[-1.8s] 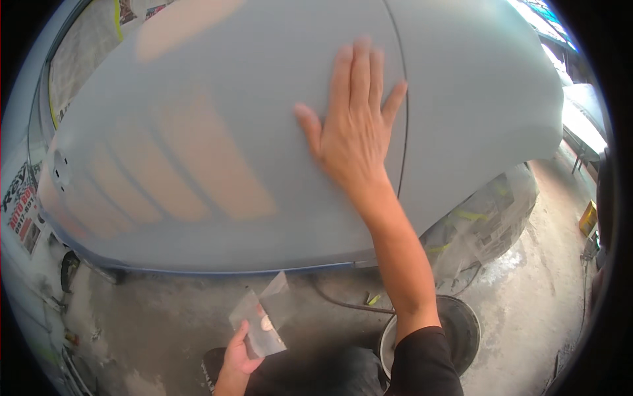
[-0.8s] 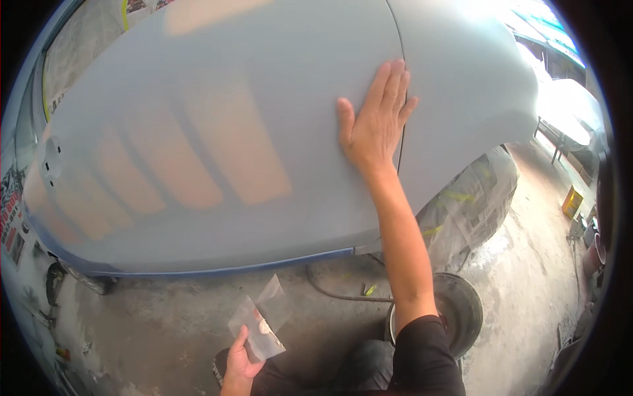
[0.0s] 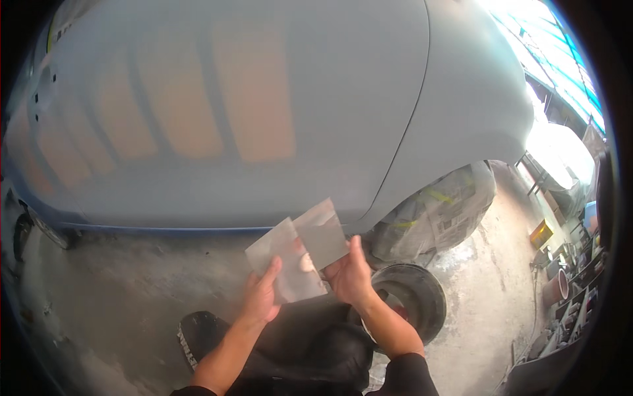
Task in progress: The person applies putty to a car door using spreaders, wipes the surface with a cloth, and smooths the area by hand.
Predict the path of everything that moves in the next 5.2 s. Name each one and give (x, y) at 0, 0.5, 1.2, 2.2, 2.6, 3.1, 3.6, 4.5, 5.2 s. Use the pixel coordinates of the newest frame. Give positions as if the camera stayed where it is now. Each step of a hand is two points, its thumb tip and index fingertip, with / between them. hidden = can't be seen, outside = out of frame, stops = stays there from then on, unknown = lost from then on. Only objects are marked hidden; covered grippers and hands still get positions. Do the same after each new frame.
metal putty spreader with red smear: (285, 262) (280, 225) (239, 253) (250, 282) (253, 285) (251, 285) (255, 285) stops
metal putty spreader with dark grip: (322, 235) (366, 235) (365, 131) (353, 85) (377, 110) (359, 98) (404, 145) (389, 129) (347, 69)
left hand: (274, 259)/(282, 248) (269, 228)/(280, 218) (230, 254)/(239, 252) (244, 279)/(252, 280) (248, 281)/(254, 284) (245, 280)/(252, 281) (251, 281)/(258, 286) stops
right hand: (356, 234)/(319, 230) (365, 243)/(365, 223) (371, 149)/(349, 124) (367, 96)/(328, 79) (385, 131)/(355, 114) (377, 107)/(336, 89) (410, 160)/(378, 140) (394, 142)/(362, 125) (363, 84)/(321, 70)

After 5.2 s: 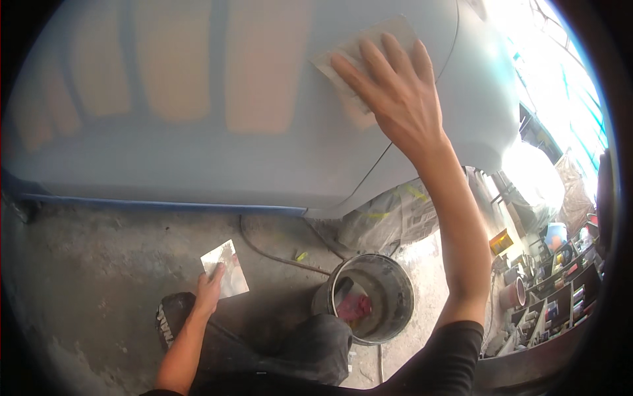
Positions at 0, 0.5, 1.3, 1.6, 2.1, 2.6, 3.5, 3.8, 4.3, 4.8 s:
metal putty spreader with red smear: (225, 270) (231, 265) (266, 218) (268, 214) (221, 241) (230, 262) stops
metal putty spreader with dark grip: (368, 61) (390, 133) (344, 232) (324, 220) (382, 96) (366, 81) (370, 68) (377, 83) (400, 136) (374, 66)
left hand: (220, 265)/(224, 270) (222, 259)/(228, 256) (256, 215)/(261, 201) (266, 218)/(277, 211) (214, 240)/(222, 239) (226, 258)/(232, 264) stops
right hand: (378, 80)/(343, 56) (391, 151)/(371, 132) (357, 244)/(325, 226) (325, 243)/(305, 217) (376, 118)/(352, 85) (375, 98)/(344, 70) (372, 83)/(344, 59) (380, 102)/(352, 80) (398, 155)/(381, 135) (378, 79)/(350, 54)

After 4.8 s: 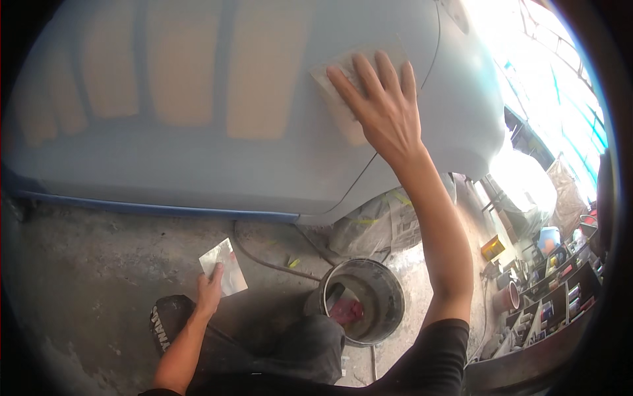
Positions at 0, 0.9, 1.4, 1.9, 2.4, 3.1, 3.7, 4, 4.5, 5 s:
metal putty spreader with red smear: (223, 268) (230, 269) (260, 229) (246, 203) (220, 273) (222, 276) (222, 277) (223, 278) (219, 277) (224, 280)
metal putty spreader with dark grip: (360, 79) (389, 150) (320, 245) (310, 228) (384, 61) (411, 129) (383, 71) (403, 117) (400, 87) (400, 105)
left hand: (219, 265)/(223, 271) (221, 264)/(225, 263) (253, 227)/(254, 216) (244, 206)/(248, 199) (219, 270)/(220, 273) (224, 274)/(225, 275) (224, 277)/(225, 279) (226, 276)/(226, 277) (222, 276)/(222, 276) (226, 278)/(227, 279)
right hand: (364, 92)/(338, 69) (383, 170)/(368, 151) (335, 264)/(305, 239) (323, 255)/(291, 238) (394, 73)/(361, 52) (411, 150)/(389, 129) (394, 84)/(363, 63) (407, 136)/(383, 115) (398, 102)/(376, 79) (401, 122)/(376, 102)

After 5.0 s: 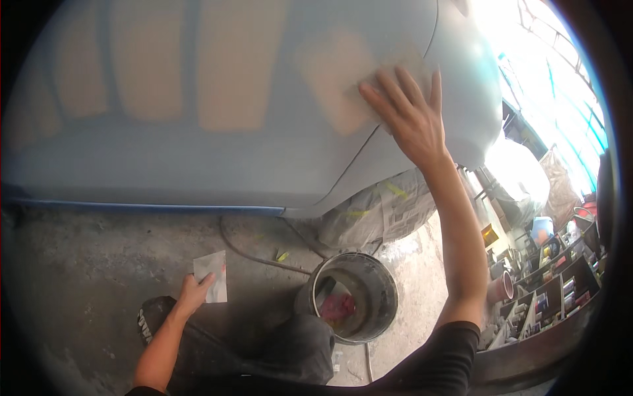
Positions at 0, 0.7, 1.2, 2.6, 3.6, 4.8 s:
metal putty spreader with red smear: (211, 277) (198, 263) (166, 241) (221, 270) (204, 262) (223, 258)
metal putty spreader with dark grip: (394, 87) (310, 216) (228, 277) (238, 273) (224, 268) (242, 263)
left hand: (213, 275)/(214, 276) (193, 262)/(199, 256) (157, 249)/(158, 230) unknown
right hand: (396, 106)/(367, 84) (322, 223)/(313, 193) (236, 282)/(219, 270) (253, 284)/(227, 270) (245, 277)/(230, 268) (256, 267)/(246, 260)

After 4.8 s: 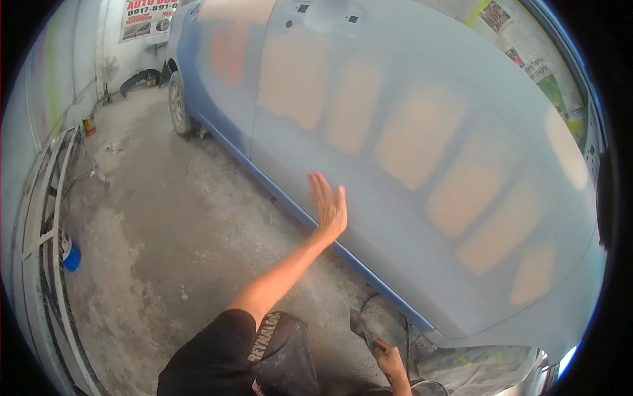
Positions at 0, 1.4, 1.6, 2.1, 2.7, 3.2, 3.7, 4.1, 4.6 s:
metal putty spreader with red smear: (361, 328) (361, 331) (360, 330) (363, 336) (359, 327) (366, 320) (373, 321) (366, 327) (365, 329)
left hand: (342, 188)/(317, 174) (354, 168)/(323, 154) (312, 135)/(286, 135) (439, 241)/(404, 214) (412, 299)/(440, 280) (269, 309)/(264, 310) (291, 313)/(291, 322) (308, 327)/(320, 325) outside

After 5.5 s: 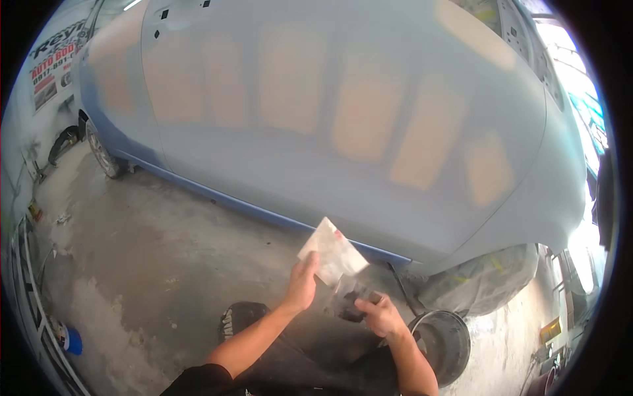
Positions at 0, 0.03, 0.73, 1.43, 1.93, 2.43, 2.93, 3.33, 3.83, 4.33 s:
metal putty spreader with red smear: (332, 252) (324, 248) (307, 264) (306, 271) (345, 303) (325, 285) (334, 290) (310, 289) (326, 297) (308, 273)
metal putty spreader with dark grip: (350, 300) (348, 304) (350, 302) (319, 286) (369, 271) (344, 305) (374, 287) (360, 295) (345, 289) (380, 282)
left hand: (315, 258)/(321, 255) (311, 252)/(318, 249) (295, 256)/(304, 255) (294, 270)/(309, 274) (342, 311)/(346, 299) (319, 289)/(320, 289) (331, 298)/(333, 290) (291, 280)/(302, 277) (329, 296)/(330, 290) (304, 284)/(306, 282)
right hand: (359, 302)/(353, 295) (357, 305)/(351, 298) (366, 310)/(350, 291) (330, 302)/(322, 277) (383, 265)/(374, 273) (347, 298)/(351, 300) (389, 273)/(383, 287) (359, 301)/(366, 301) (351, 280)/(356, 280) (392, 270)/(387, 270)

